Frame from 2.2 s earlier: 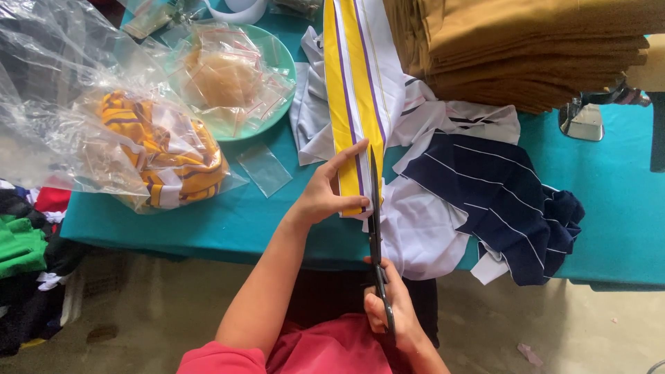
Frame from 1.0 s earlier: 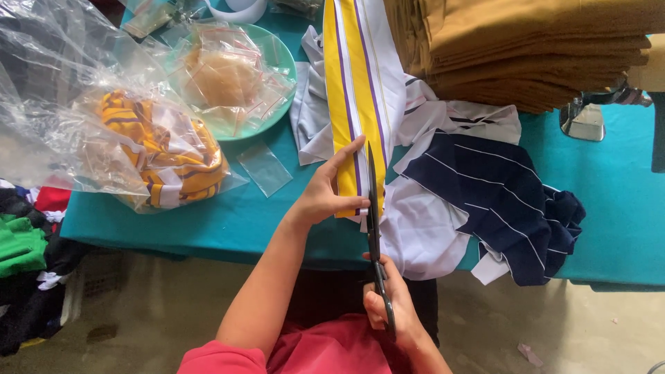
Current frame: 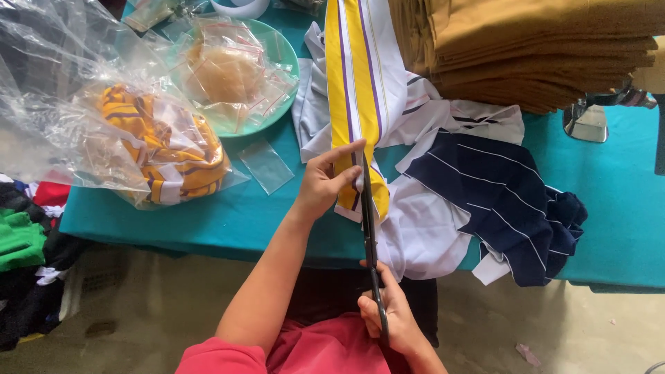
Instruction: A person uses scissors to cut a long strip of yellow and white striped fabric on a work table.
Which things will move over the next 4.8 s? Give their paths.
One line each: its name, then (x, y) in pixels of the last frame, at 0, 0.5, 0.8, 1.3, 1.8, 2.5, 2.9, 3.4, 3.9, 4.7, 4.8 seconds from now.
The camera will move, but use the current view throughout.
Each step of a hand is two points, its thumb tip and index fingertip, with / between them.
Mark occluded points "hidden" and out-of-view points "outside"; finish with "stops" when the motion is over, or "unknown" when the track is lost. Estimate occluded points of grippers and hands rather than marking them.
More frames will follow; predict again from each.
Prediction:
left hand: (359, 169)/(364, 145) (368, 194)/(365, 139) (370, 194)/(363, 138) (368, 197)/(366, 141) (363, 179)/(364, 146) (369, 196)/(366, 142) (362, 176)/(366, 145) (367, 189)/(365, 143) stops

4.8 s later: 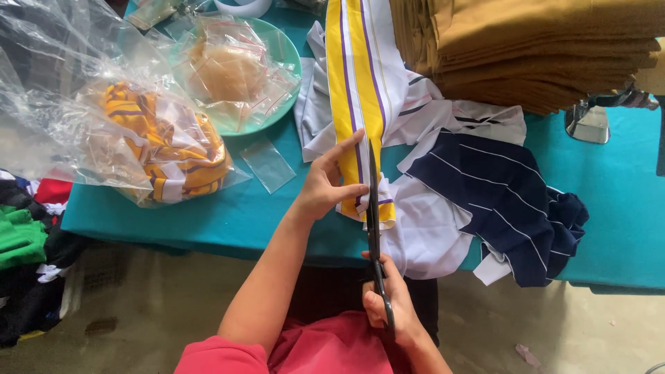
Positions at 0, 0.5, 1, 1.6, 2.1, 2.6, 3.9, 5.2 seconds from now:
left hand: (367, 188)/(365, 138) (369, 192)/(367, 138) (363, 171)/(362, 143) (370, 195)/(368, 139) (363, 172)/(367, 144) (370, 194)/(366, 137) (368, 190)/(366, 139) (362, 170)/(367, 143)

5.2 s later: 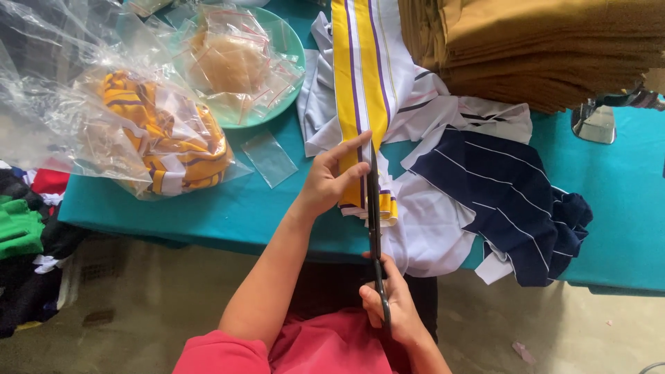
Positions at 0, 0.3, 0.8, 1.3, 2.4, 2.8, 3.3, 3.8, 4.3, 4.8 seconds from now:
yellow and white striped fabric strip: (365, 109) (360, 109) (359, 110) (366, 113) (361, 117) (364, 117) (363, 118) (362, 122) stops
left hand: (366, 167)/(371, 139) (362, 163)/(363, 135) (367, 175)/(362, 128) (374, 190)/(370, 130) (369, 181)/(367, 131) (372, 190)/(369, 130) (367, 174)/(369, 134) (370, 179)/(371, 137) (374, 184)/(371, 134) (366, 167)/(372, 139)

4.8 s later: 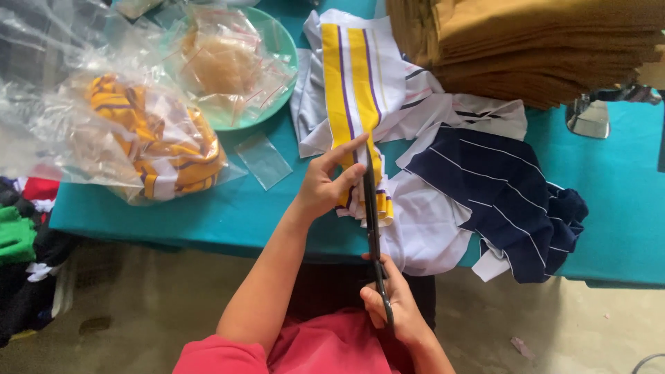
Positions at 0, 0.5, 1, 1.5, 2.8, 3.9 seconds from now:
yellow and white striped fabric strip: (356, 125) (356, 126) (356, 128) (355, 129) (357, 134) (357, 140)
left hand: (363, 167)/(368, 138) (365, 176)/(362, 134) (368, 185)/(363, 132) (361, 167)/(364, 137) (366, 186)/(366, 135) (368, 186)/(364, 133)

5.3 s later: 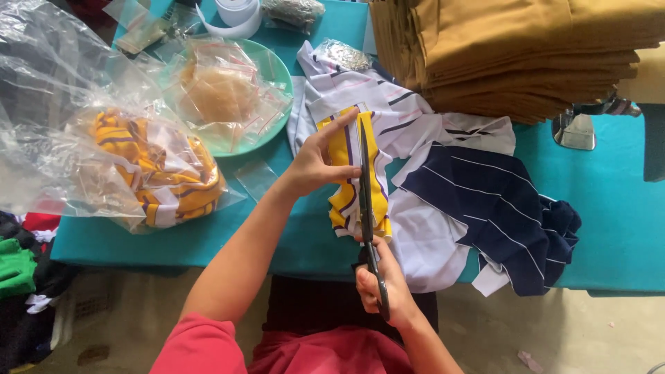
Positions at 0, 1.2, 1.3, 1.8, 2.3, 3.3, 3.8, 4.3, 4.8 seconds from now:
black tailor's scissors: (367, 220) (363, 226) (364, 224) (364, 225) (362, 228) (364, 229) (363, 228) (363, 226) (362, 235)
yellow and white striped fabric strip: (356, 171) (351, 172) (351, 172) (351, 172) (349, 173) (350, 180) (351, 177) (350, 176) (349, 183)
left hand: (360, 173)/(359, 115) (352, 163)/(355, 119) (353, 170)/(356, 118) (354, 176)/(357, 117) (351, 162)/(357, 127) (351, 156)/(357, 122) (354, 175)/(357, 120) (353, 176)/(355, 117) (340, 145)/(349, 120)
right hand: (358, 270)/(355, 242) (355, 279)/(352, 250) (356, 278)/(352, 248) (350, 275)/(351, 248) (352, 282)/(351, 252) (351, 280)/(352, 254) (355, 283)/(353, 253) (351, 277)/(352, 252) (359, 291)/(354, 259)

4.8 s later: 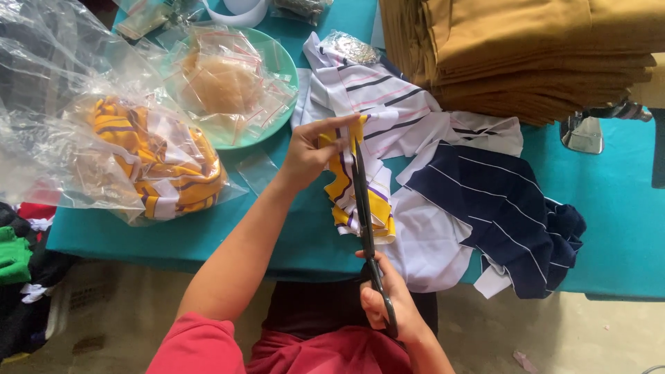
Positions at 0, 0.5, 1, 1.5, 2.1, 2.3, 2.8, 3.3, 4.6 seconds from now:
black tailor's scissors: (366, 234) (369, 227) (370, 224) (369, 227) (381, 221) (378, 219) (374, 219) (368, 223) (368, 220)
left hand: (346, 141)/(357, 116) (360, 172)/(365, 117) (363, 179)/(365, 116) (360, 159)/(368, 120) (377, 175)/(384, 112) (373, 171)/(378, 109) (368, 178)/(373, 114) (362, 148)/(369, 113) (361, 146)/(365, 112)
right hand: (362, 291)/(356, 258) (363, 283)/(358, 250) (360, 278)/(358, 248) (355, 276)/(356, 251) (373, 279)/(367, 245) (372, 276)/(364, 242) (358, 269)/(360, 243) (357, 274)/(356, 246) (354, 271)/(354, 244)

